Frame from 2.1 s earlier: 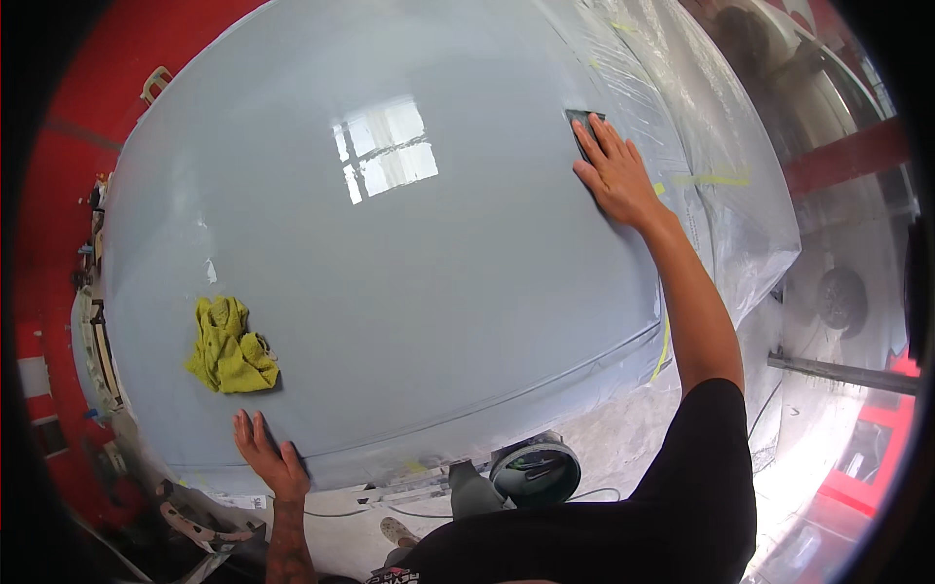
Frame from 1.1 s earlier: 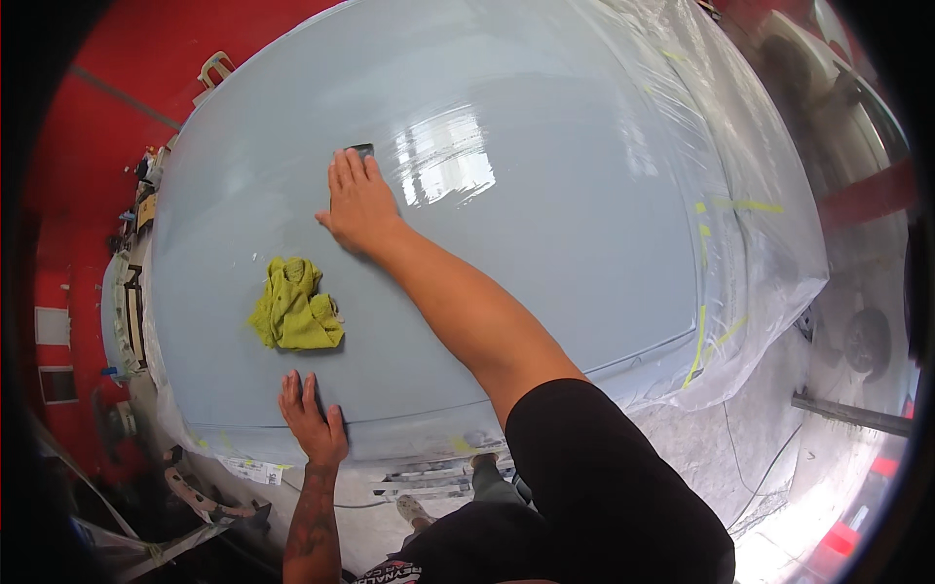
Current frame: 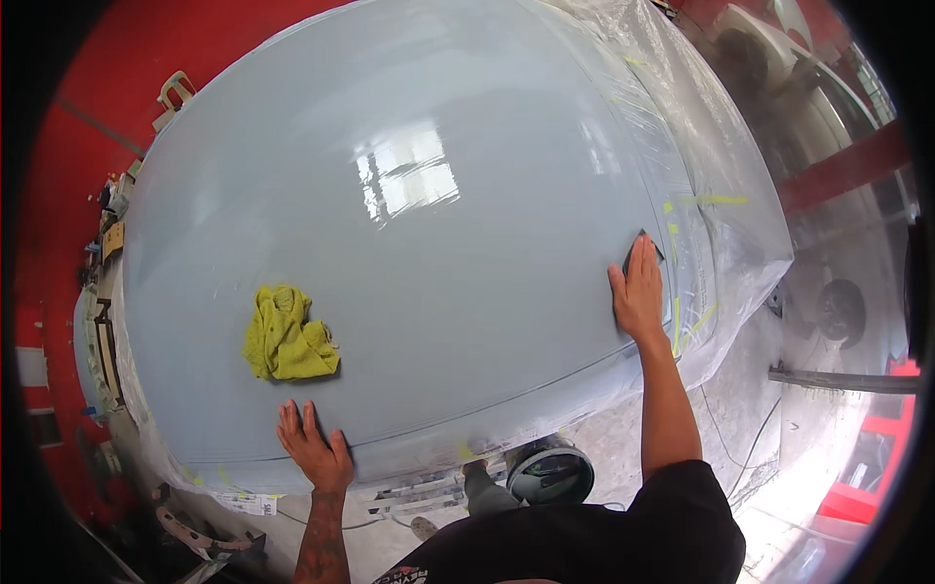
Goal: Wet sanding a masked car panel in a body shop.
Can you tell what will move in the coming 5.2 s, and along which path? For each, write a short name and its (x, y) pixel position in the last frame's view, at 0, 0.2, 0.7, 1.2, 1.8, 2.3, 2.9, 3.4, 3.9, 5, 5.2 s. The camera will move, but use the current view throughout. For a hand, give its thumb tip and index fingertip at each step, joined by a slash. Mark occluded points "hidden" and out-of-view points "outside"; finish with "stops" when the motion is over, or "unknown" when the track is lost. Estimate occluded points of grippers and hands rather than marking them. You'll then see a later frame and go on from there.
dark sandpaper pad: (643, 257) (641, 237) (644, 262) (598, 138) (617, 198) (645, 300) (653, 258) (637, 215) (603, 140) (364, 368) (561, 324)
yellow-green cloth: (288, 337) (288, 337) (288, 337) (288, 337) (288, 337) (288, 337) (288, 337) (288, 337) (288, 337) (301, 315) (266, 378)
right hand: (614, 262)/(642, 234) (607, 235)/(637, 214) (609, 267)/(639, 238) (569, 146)/(594, 126) (594, 218)/(612, 190) (630, 324)/(647, 287) (648, 286)/(653, 248) (627, 241)/(639, 199) (604, 157)/(612, 127) (357, 393)/(360, 347) (512, 331)/(546, 290)

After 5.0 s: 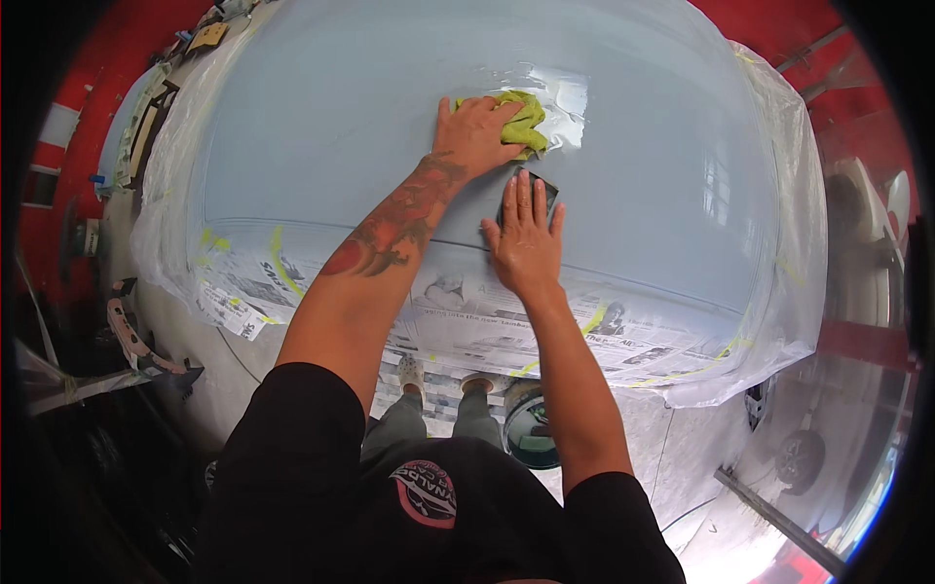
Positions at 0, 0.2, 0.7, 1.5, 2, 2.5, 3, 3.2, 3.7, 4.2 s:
dark sandpaper pad: (526, 201) (682, 256) (684, 266) (451, 236) (447, 242) (459, 226) (532, 201) (391, 176) (398, 151) (656, 214)
yellow-green cloth: (508, 123) (431, 154) (538, 246) (306, 151) (308, 149) (310, 147) (306, 151) (318, 149) (318, 149) (345, 109)
left hand: (513, 148)/(511, 106) (449, 178)/(446, 138) (537, 272)/(558, 255) (339, 165)/(311, 131) (337, 163)/(312, 130) (335, 161)/(310, 129) (333, 162)/(309, 128) (334, 166)/(309, 133) (331, 167)/(307, 132) (364, 123)/(351, 90)
right hand: (502, 221)/(533, 182) (648, 242)/(679, 228) (656, 258)/(683, 241) (416, 255)/(447, 223) (418, 261)/(448, 227) (424, 245)/(454, 213) (481, 194)/(531, 178) (366, 195)/(397, 155) (365, 175)/(397, 135) (627, 202)/(662, 196)

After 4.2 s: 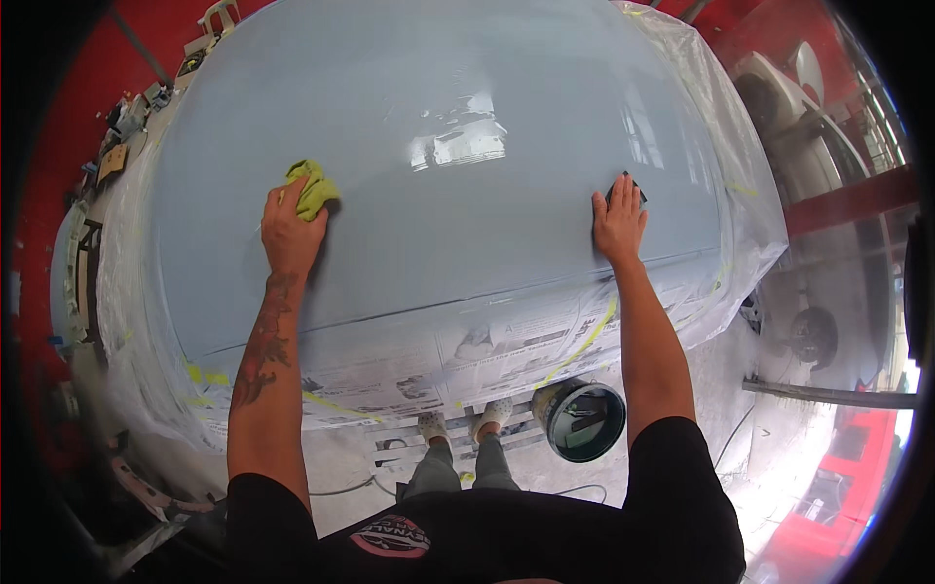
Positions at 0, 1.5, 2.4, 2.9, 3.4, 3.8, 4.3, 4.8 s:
dark sandpaper pad: (625, 196) (373, 107) (601, 79) (550, 80) (464, 137) (373, 231) (420, 261) (433, 296)
yellow-green cloth: (307, 191) (301, 254) (297, 258) (294, 259) (292, 259) (302, 248) stops
left hand: (329, 201)/(305, 170) (322, 287)/(281, 250) (322, 290)/(284, 249) (315, 290)/(279, 251) (318, 286)/(281, 246) (327, 276)/(292, 235) (331, 271)/(296, 231) (331, 266)/(297, 228)
right hand: (598, 194)/(624, 177) (360, 125)/(373, 90) (561, 67)/(584, 59) (513, 88)/(536, 70) (432, 159)/(457, 122) (365, 241)/(389, 190) (397, 287)/(420, 241) (408, 326)/(423, 281)

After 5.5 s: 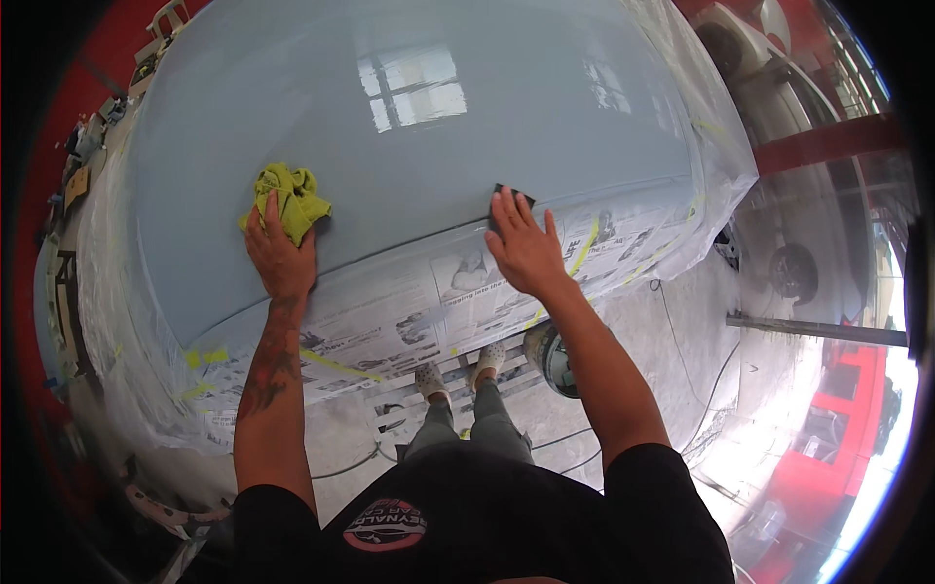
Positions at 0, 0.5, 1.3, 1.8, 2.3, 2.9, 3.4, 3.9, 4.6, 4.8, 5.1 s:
dark sandpaper pad: (511, 209) (590, 183) (400, 185) (498, 155) (539, 173) (538, 164) (530, 144) (242, 250) (198, 309) (180, 246) (183, 269)
yellow-green cloth: (286, 204) (289, 200) (303, 199) (290, 204) (284, 205) (277, 206) (421, 204) (168, 275) (205, 458) (213, 478) (222, 468)
left hand: (310, 224)/(275, 189) (310, 220)/(276, 187) (338, 214)/(293, 181) (324, 222)/(283, 186) unknown
right hand: (492, 234)/(500, 196) (554, 184)/(578, 165) (378, 217)/(389, 170) (460, 170)/(490, 134) (500, 173)/(540, 154) (509, 181)/(536, 149) (505, 161)/(522, 122) (244, 297)/(227, 250) (222, 340)/(199, 318) (186, 281)/(174, 246) (190, 312)/(178, 278)

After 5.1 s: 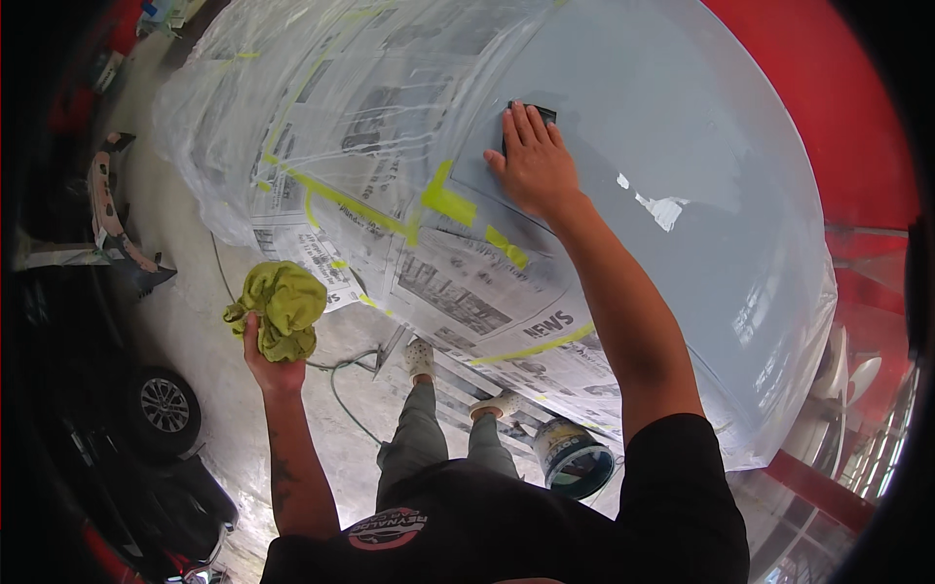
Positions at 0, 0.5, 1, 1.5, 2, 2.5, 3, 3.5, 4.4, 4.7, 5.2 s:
dark sandpaper pad: (529, 128) (473, 186) (644, 255) (647, 273) (649, 290) (670, 263) (711, 336) (702, 344) (721, 351) (628, 237) (527, 100)
yellow-green cloth: (279, 308) (264, 325) (251, 340) (270, 330) (245, 319) (435, 103) (646, 183) (680, 118) (570, 31) (558, 163) (444, 226)
right hand: (481, 162)/(500, 120) (436, 207)/(458, 163) (609, 273)/(635, 240) unknown

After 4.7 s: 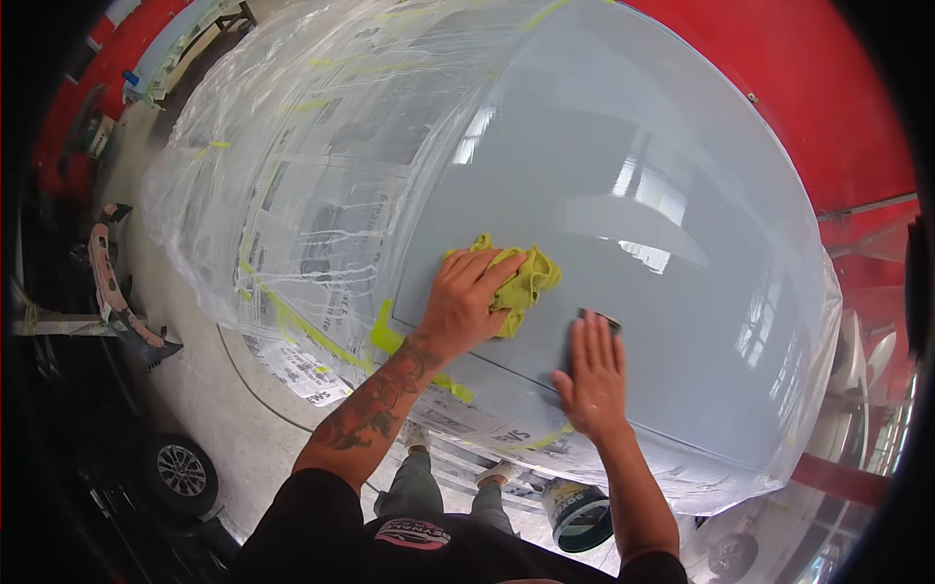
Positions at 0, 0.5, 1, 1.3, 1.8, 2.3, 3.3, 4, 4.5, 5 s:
dark sandpaper pad: (595, 337) (475, 203) (513, 129) (539, 81) (469, 210) (501, 156) (550, 65) (515, 115) (508, 128) (509, 125)
yellow-green cloth: (504, 285) (397, 361) (417, 370) (443, 378) (436, 374) (335, 323) (334, 314) stops
left hand: (505, 291)/(520, 256) (384, 377)/(394, 342) (402, 393)/(391, 350) (462, 405)/(445, 388) (456, 399)/(440, 381) (304, 336)/(327, 303) (306, 328)/(323, 302) stops
right hand: (557, 372)/(581, 321) (446, 236)/(458, 189) (489, 149)/(502, 115) (515, 99)/(529, 75) (447, 242)/(455, 198) (472, 175)/(495, 139) (518, 68)/(540, 50) (481, 124)/(510, 97) (475, 145)/(505, 116) (477, 144)/(503, 110)

